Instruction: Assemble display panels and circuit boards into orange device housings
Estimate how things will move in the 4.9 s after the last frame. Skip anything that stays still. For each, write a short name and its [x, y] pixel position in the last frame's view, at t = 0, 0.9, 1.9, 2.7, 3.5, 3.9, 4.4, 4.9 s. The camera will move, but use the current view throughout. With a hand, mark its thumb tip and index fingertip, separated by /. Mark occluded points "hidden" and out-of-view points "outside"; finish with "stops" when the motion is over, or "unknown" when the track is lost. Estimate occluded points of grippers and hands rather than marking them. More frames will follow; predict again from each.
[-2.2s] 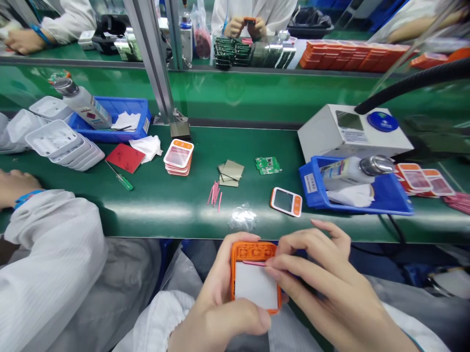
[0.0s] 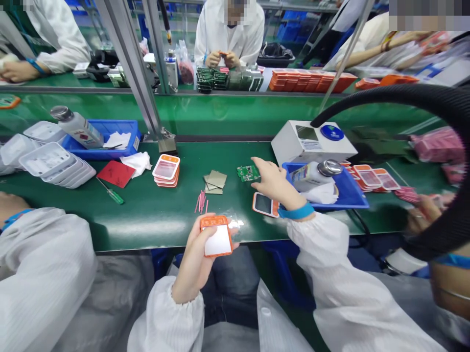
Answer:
orange device housing: [217, 236] [211, 233] [227, 235] [220, 238] [240, 239] [245, 250] [235, 243] [229, 245]
green circuit board: [248, 173] [235, 177] [229, 234] [223, 237] hidden hidden hidden hidden
left hand: [218, 223]/[213, 216] [200, 216]/[208, 209] [211, 224]/[227, 212] [209, 227]/[220, 213] [244, 289]/[209, 215] [252, 291]/[230, 223] unknown
right hand: [254, 181]/[249, 159] [232, 186]/[252, 165] [228, 241]/[247, 219] [221, 259]/[226, 233] [258, 232]/[229, 233] [264, 242]/[223, 246] [250, 239]/[219, 244] [245, 239]/[223, 237]

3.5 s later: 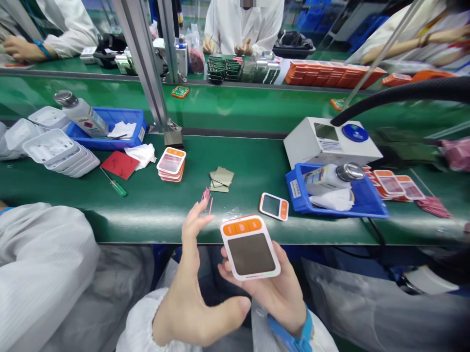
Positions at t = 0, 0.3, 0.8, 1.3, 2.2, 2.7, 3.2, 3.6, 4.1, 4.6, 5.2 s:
orange device housing: [250, 247] [259, 260] [248, 248] [241, 248] [257, 252] [258, 236] [253, 135] [266, 76] [224, 51] [214, 57] [190, 72]
green circuit board: hidden hidden hidden hidden hidden hidden hidden [264, 89] hidden hidden [190, 71]
left hand: [250, 300]/[216, 217] [258, 302]/[239, 228] unknown
right hand: [268, 238]/[235, 237] [275, 251]/[229, 251] [259, 245]/[224, 248] [253, 245]/[228, 240] [284, 255]/[236, 247] [282, 246]/[237, 237] [257, 188]/[242, 188] [249, 123]/[256, 125] [220, 74]/[228, 71] [206, 66]/[214, 63] [211, 179]/[213, 169]

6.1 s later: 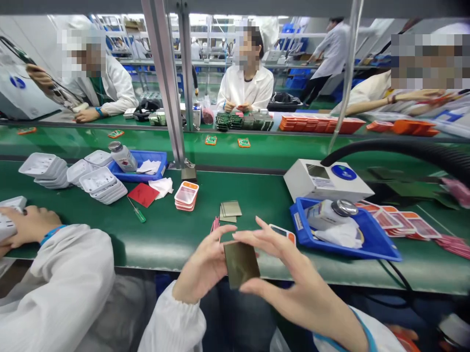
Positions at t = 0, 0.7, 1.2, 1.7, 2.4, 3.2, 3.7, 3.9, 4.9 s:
grey-green display panel: [241, 264] [245, 277] [245, 274] [249, 279] [268, 309] stops
left hand: [221, 240]/[236, 229] [239, 283]/[261, 249] [238, 279]/[260, 252] [244, 282]/[261, 259] [255, 305]/[275, 282] [260, 300]/[273, 287] [263, 304]/[275, 289] [264, 305]/[275, 293] [262, 302]/[276, 284]
right hand: [240, 280]/[244, 234] [243, 299]/[245, 249] [248, 290]/[248, 248] [250, 303]/[250, 253] [281, 281]/[276, 295] [274, 277]/[261, 279] [274, 276]/[266, 286] [275, 273]/[269, 284] [274, 271]/[271, 279]

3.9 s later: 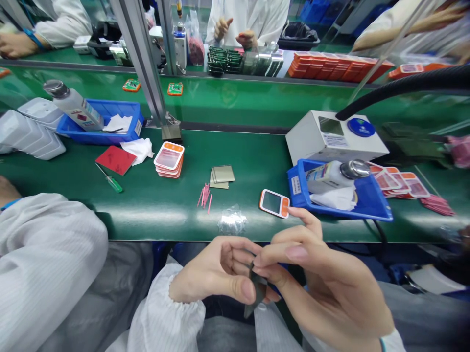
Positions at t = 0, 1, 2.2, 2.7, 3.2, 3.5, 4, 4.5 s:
grey-green display panel: [257, 289] [256, 284] [245, 264] [221, 248] [179, 234] [182, 234] stops
clear protective film: hidden hidden [250, 259] [248, 240] [246, 227] [232, 223] [228, 222] [230, 220]
left hand: [257, 297]/[268, 270] [254, 292]/[269, 260] [235, 261]/[261, 244] [204, 234]/[238, 231] [160, 226]/[188, 215] [165, 230]/[190, 217] [170, 229]/[192, 216] [169, 229]/[192, 217]
right hand: [272, 253]/[265, 271] [270, 249]/[268, 265] [278, 252]/[292, 282] [298, 254]/[330, 296] [260, 223]/[267, 228] [246, 213]/[248, 214] [241, 211]/[240, 212] [227, 232]/[229, 215]

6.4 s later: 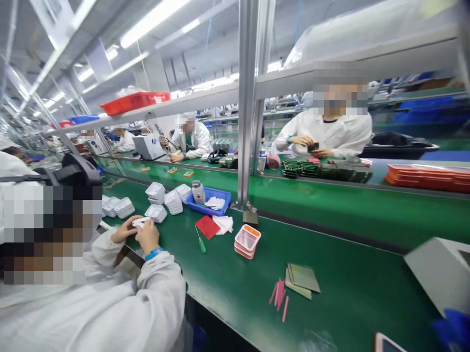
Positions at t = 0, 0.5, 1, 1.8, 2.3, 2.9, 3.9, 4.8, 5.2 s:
orange device housing: [248, 238] [248, 238] [248, 238] [256, 227] [331, 339] outside hidden outside outside
left hand: [136, 214]/[151, 210] [218, 260]/[230, 257] [287, 291]/[283, 295] [263, 225]/[252, 216] [383, 348]/[346, 307] outside unknown

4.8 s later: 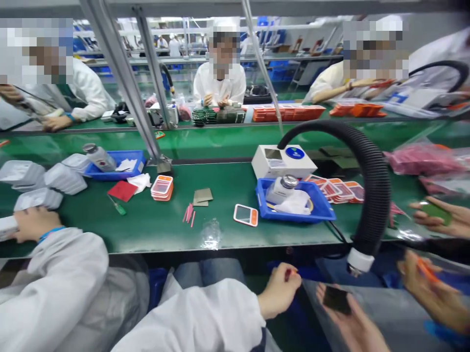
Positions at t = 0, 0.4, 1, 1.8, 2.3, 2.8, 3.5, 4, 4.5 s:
grey-green display panel: [336, 299] [274, 257] [211, 232] [211, 237] [210, 247] [202, 250] [174, 259] [186, 268] [189, 263]
orange device housing: [291, 274] [208, 257] [203, 244] [207, 243] [208, 244] [200, 244] [174, 254] [185, 261] [187, 256]
pink connector strip: [193, 218] [193, 218] [193, 218] [193, 218] [193, 218] [193, 218] [192, 220] [190, 221] [194, 239]
left hand: [302, 273]/[300, 271] [203, 239]/[220, 236] [198, 229]/[210, 225] [201, 227]/[211, 222] [200, 227]/[211, 222] [203, 236]/[209, 226] [176, 247]/[178, 233] [191, 258]/[196, 242] [195, 253]/[198, 241]
right hand: [342, 293]/[328, 289] [266, 269]/[272, 252] [202, 233]/[210, 220] [201, 234]/[209, 224] [200, 246]/[208, 233] [194, 266]/[203, 240] [196, 214]/[196, 219] [193, 216]/[194, 222] [201, 236]/[199, 242]

